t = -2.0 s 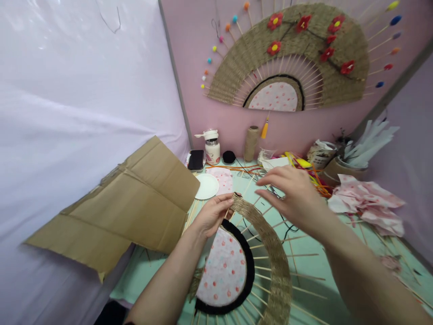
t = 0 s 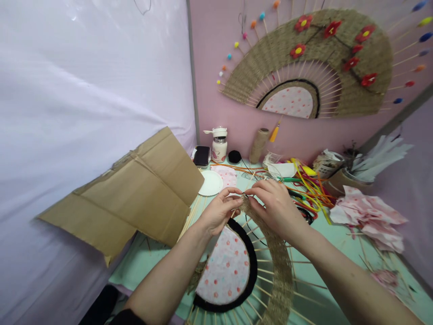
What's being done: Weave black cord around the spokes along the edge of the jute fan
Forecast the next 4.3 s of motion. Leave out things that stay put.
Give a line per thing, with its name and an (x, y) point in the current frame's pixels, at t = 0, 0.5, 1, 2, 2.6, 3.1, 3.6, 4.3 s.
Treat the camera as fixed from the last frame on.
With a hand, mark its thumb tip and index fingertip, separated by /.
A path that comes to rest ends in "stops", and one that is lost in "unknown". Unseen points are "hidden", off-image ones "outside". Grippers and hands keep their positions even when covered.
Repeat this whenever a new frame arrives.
black cord: (303, 212) (303, 212) (306, 214) (292, 224) (295, 220) (294, 220) (298, 213) (294, 216)
right hand: (250, 197)/(246, 196) (251, 197)/(246, 197) (252, 197)/(252, 197) (254, 197)/(246, 197) (268, 199)/(265, 203) (268, 205)/(265, 208) (288, 177)/(288, 185) (287, 195)/(284, 197)

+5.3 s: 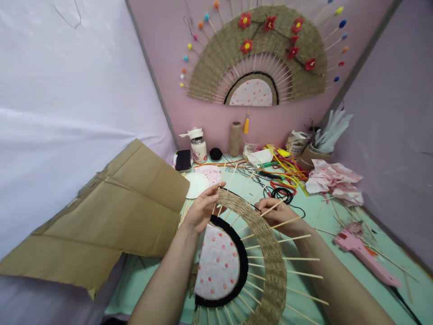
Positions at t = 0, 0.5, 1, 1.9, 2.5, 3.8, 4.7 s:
jute fan with bare spokes: (242, 263) (245, 265) (245, 265) (245, 263) (244, 266) (241, 249) (238, 238)
black cord: (276, 195) (282, 196) (280, 195) (281, 196) (282, 197) (286, 195) (281, 189)
left hand: (219, 196)/(223, 183) (225, 209)/(232, 183) (227, 209)/(235, 186) (227, 209)/(237, 188) (225, 212)/(235, 185) (218, 204)/(224, 197) (211, 196)/(217, 188)
right hand: (259, 212)/(260, 214) (258, 215)/(259, 217) (272, 202)/(270, 207) (294, 196)/(296, 204) (285, 206)/(287, 211) (274, 203)/(270, 206) (293, 184)/(280, 189)

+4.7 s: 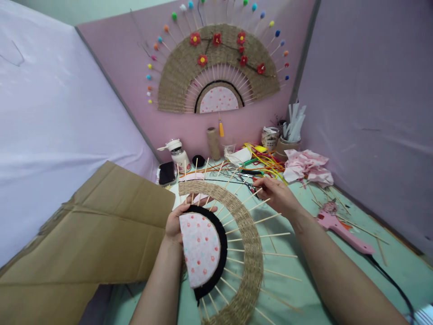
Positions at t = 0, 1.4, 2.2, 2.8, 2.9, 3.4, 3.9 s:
jute fan with bare spokes: (221, 242) (219, 237) (218, 235) (221, 233) (222, 232) (226, 222) (219, 217)
left hand: (190, 205)/(195, 196) (187, 207)/(193, 195) (185, 205)/(196, 197) (186, 206)/(194, 194) (187, 206)/(195, 193) (194, 224)/(199, 213) (200, 216)/(202, 212)
right hand: (263, 178)/(254, 185) (255, 186)/(247, 196) (260, 183)/(255, 189) (247, 193)/(249, 203) (246, 193)/(250, 203) (254, 187)/(256, 195) (262, 179)/(256, 187)

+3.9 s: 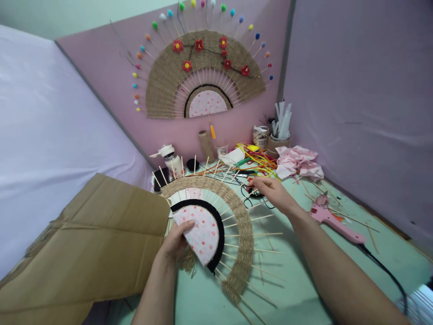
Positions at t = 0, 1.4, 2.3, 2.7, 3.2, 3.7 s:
jute fan with bare spokes: (214, 220) (209, 207) (201, 201) (201, 198) (201, 197) hidden
black cord: (248, 191) (246, 191) (259, 191) (255, 188) (247, 188) (257, 190)
left hand: (195, 222)/(197, 217) (189, 216)/(192, 212) (182, 215)/(182, 209) stops
right hand: (252, 179)/(248, 188) (265, 170)/(249, 188) (268, 170)/(257, 179) (266, 170)/(252, 184) (258, 174)/(247, 191) (261, 172)/(256, 180)

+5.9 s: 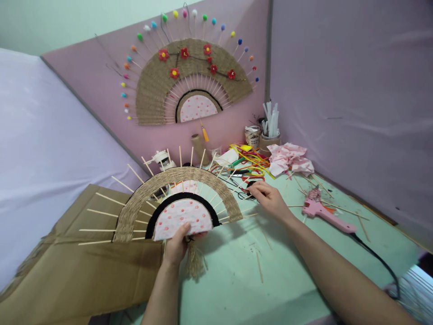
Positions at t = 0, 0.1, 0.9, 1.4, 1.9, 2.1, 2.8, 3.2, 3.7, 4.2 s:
jute fan with bare spokes: hidden (180, 197) (173, 195) (194, 165) (186, 155) (183, 158) (171, 159) (171, 160) (175, 160) (175, 158)
right hand: (250, 188)/(246, 192) (251, 187)/(246, 189) (254, 184)/(253, 186) (253, 187)/(252, 186) (251, 188)/(247, 185) (249, 190)/(246, 186) (252, 187)/(251, 186) (255, 186)/(254, 187) (253, 188)/(251, 189) (252, 188)/(251, 190)

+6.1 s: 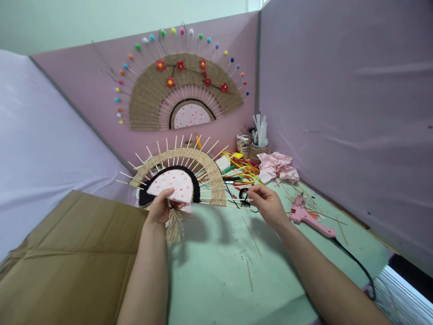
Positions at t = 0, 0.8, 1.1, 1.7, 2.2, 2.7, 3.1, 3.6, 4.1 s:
jute fan with bare spokes: (176, 169) (188, 167) (189, 167) (190, 167) (200, 175) (191, 197) (194, 201) (196, 205) (195, 200)
black cord: (244, 196) (242, 196) (244, 193) (242, 194) (244, 200) (242, 204) (247, 206) (245, 210) (248, 215)
left hand: (175, 189)/(176, 192) (185, 185)/(189, 185) (186, 184)/(188, 183) (187, 184)/(189, 184) (188, 192)/(190, 194) (179, 213)/(180, 216) (180, 217)/(182, 219) (180, 221)/(184, 221) (179, 218)/(182, 211)
right hand: (248, 192)/(249, 194) (244, 194)/(240, 192) (246, 198)/(243, 184) (245, 200)/(238, 190) (244, 199)/(241, 201) (244, 212)/(248, 216) (254, 211)/(256, 214) (248, 218)/(251, 222) (268, 209)/(274, 218)

